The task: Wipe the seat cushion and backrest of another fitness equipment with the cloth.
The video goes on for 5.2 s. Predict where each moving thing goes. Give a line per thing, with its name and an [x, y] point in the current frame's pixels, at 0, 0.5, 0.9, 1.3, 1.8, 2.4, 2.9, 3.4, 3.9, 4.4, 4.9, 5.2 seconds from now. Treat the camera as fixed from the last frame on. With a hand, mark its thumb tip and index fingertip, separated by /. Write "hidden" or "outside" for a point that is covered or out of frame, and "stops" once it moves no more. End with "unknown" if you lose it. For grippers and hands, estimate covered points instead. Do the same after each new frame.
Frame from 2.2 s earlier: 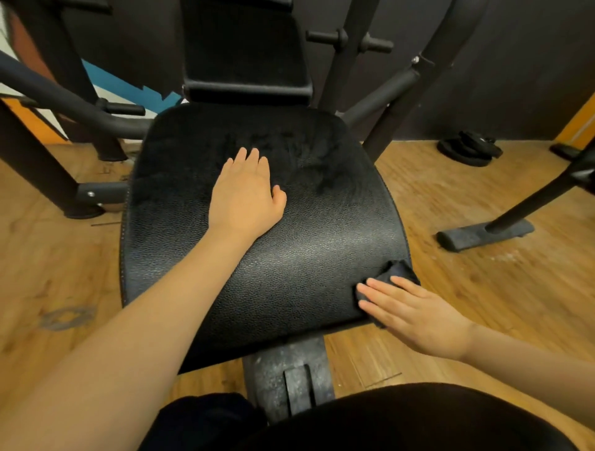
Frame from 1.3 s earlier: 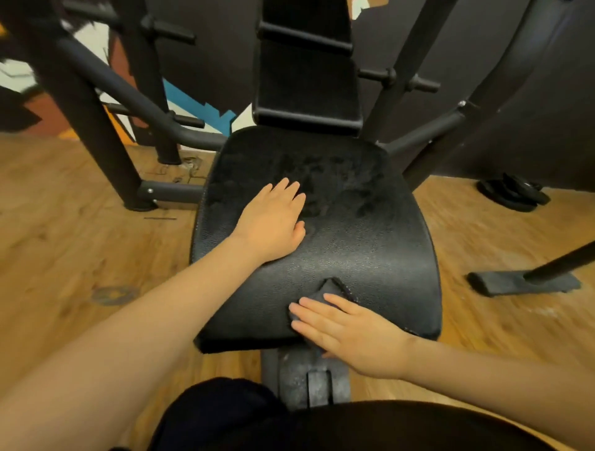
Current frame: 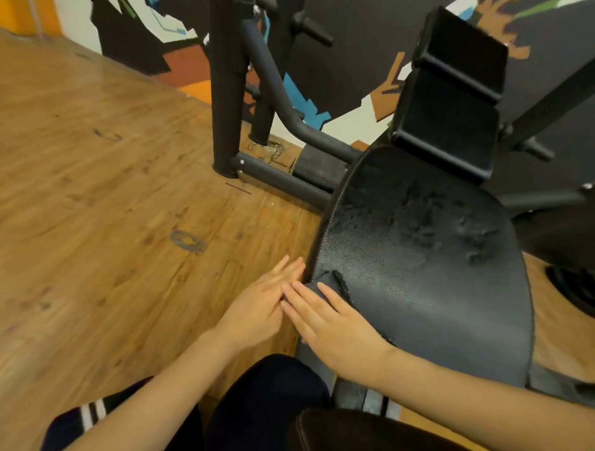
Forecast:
dark gray cloth: [325, 290] [336, 254] [355, 219] [325, 261] [319, 260] [324, 251] [325, 239] [349, 213] [348, 204] [325, 242] [315, 272] [316, 284]
left hand: [282, 296]/[299, 263] [331, 337]/[290, 269] [333, 331]/[302, 265] [316, 326]/[297, 283] [313, 330]/[305, 304] [315, 325]/[287, 279] [313, 323]/[300, 279] [309, 320]/[297, 277] [311, 325]/[297, 278] [311, 329]/[297, 278] [318, 329]/[277, 271] [322, 357]/[282, 281]
right hand: [307, 332]/[288, 296] [315, 278]/[308, 257] [333, 222]/[320, 207] [309, 277]/[304, 265] [316, 292]/[293, 256] [303, 264]/[303, 252] [300, 242]/[305, 244] [330, 224]/[324, 205] [330, 194]/[327, 202] [308, 249]/[308, 251] [293, 301]/[299, 296] [305, 331]/[292, 319]

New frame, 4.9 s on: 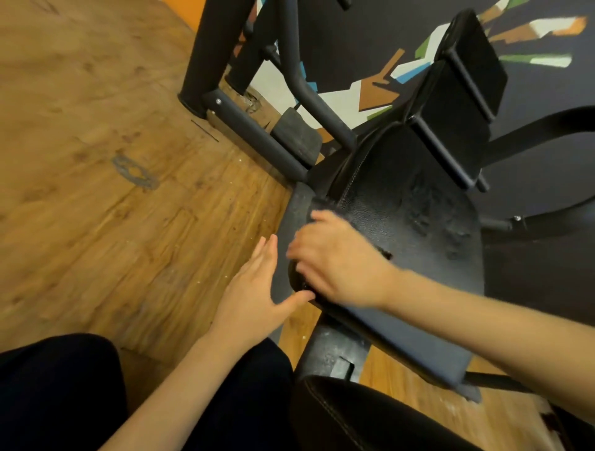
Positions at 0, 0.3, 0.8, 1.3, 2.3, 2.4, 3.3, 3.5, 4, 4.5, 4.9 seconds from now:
dark gray cloth: [325, 232] [321, 247] [378, 276] [422, 218] [473, 267] [456, 272] [449, 341] [465, 353] [490, 284] [447, 258] [445, 275]
left hand: [324, 293]/[279, 223] [315, 323]/[287, 235] [333, 298]/[317, 231] [398, 225]/[393, 174] [391, 233]/[372, 193] [390, 234]/[371, 193] [390, 233]/[370, 191] [391, 234]/[369, 192] [390, 234]/[365, 196] [388, 236]/[365, 202] [429, 228]/[414, 188]
right hand: [297, 259]/[297, 256] [300, 294]/[284, 279] [365, 314]/[344, 287] [407, 216]/[407, 193] [448, 255]/[458, 243] [428, 271]/[434, 253] [422, 377]/[433, 331] [437, 386]/[448, 336] [483, 289]/[495, 262] [440, 275]/[455, 252] [463, 298]/[449, 264]

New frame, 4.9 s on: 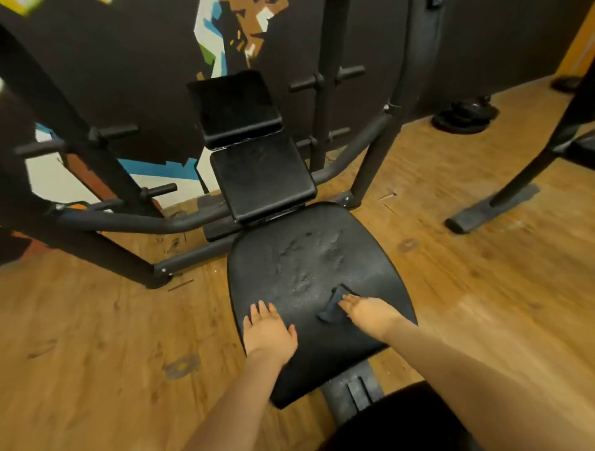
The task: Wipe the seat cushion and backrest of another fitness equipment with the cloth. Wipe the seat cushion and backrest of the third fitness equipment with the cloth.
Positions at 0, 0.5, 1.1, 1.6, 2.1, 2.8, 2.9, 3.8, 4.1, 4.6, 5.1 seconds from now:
dark gray cloth: [336, 305] [400, 308] outside hidden hidden hidden hidden outside outside outside outside
left hand: [292, 320]/[269, 295] [366, 336]/[349, 287] outside unknown
right hand: [355, 309]/[334, 290] [417, 329]/[386, 287] outside unknown

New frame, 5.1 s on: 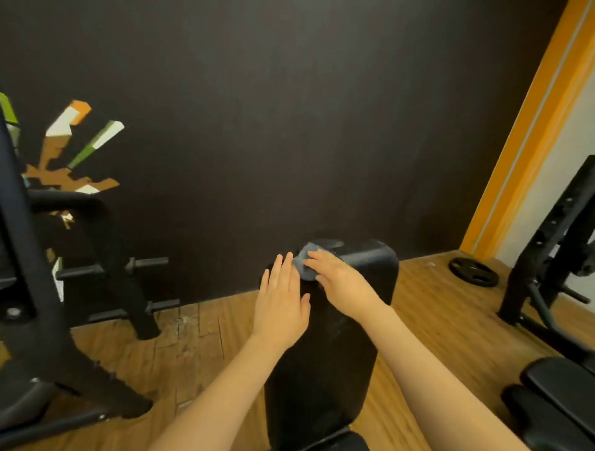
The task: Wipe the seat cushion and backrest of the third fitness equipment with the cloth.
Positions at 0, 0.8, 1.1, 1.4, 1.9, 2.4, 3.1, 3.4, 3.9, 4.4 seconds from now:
dark gray cloth: [308, 261] [314, 240] [318, 257] [311, 258] [322, 229] [328, 229] [321, 257] [311, 255] [324, 247] [363, 239]
left hand: [310, 284]/[297, 252] [299, 309]/[286, 267] [296, 296]/[286, 264] [289, 290]/[291, 264] [293, 280]/[293, 257] [293, 282]/[294, 258] [288, 276]/[260, 245] [290, 279]/[266, 245] [291, 279]/[269, 245] [292, 279]/[273, 245]
right hand: [320, 272]/[306, 247] [318, 237]/[307, 228] [313, 285]/[309, 247] [308, 265]/[300, 247] [330, 229]/[313, 217] [335, 229]/[317, 221] [332, 268]/[313, 244] [301, 262]/[301, 239] [334, 250]/[324, 240] [373, 246]/[366, 235]

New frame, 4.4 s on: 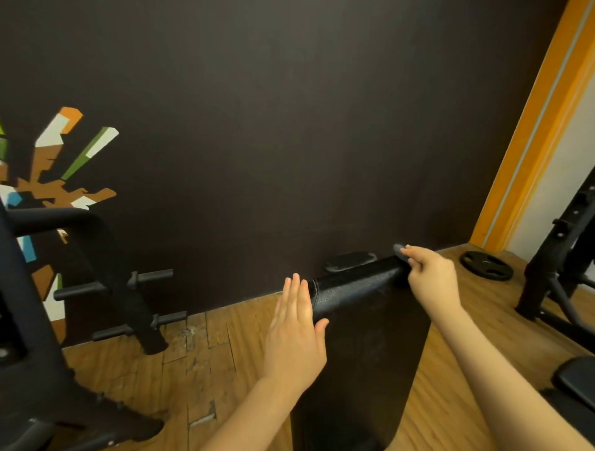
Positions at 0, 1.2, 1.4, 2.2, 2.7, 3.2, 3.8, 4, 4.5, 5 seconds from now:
dark gray cloth: [402, 253] [394, 267] [341, 286] [328, 294] [333, 295] [319, 310] [425, 272] [422, 285] [433, 276] [436, 268]
left hand: [326, 308]/[301, 268] [330, 329]/[302, 270] [327, 332]/[304, 269] [323, 333]/[308, 273] [319, 339]/[305, 271] [313, 337]/[302, 274] [319, 340]/[306, 276] stops
right hand: [415, 261]/[404, 248] [399, 292]/[396, 264] [357, 316]/[342, 285] [337, 321]/[330, 290] [353, 314]/[340, 287] [318, 343]/[311, 319] [422, 286]/[430, 264] [413, 300]/[425, 278] [437, 292]/[436, 270] [437, 280]/[440, 261]

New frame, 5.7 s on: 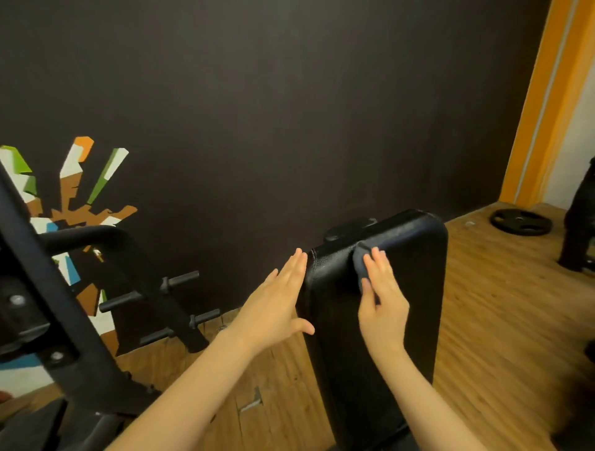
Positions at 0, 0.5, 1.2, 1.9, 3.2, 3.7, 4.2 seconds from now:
dark gray cloth: [363, 263] [311, 286] [353, 297] [449, 255] [319, 337] [443, 282] [324, 347]
left hand: [320, 324]/[310, 246] [314, 325]/[308, 246] [327, 335]/[338, 242] [324, 318]/[336, 237] [321, 322]/[336, 243] stops
right hand: [363, 280]/[370, 252] [316, 304]/[308, 283] [344, 317]/[357, 291] [446, 271]/[455, 249] [322, 372]/[319, 331] [441, 297]/[451, 277] [325, 379]/[324, 342]

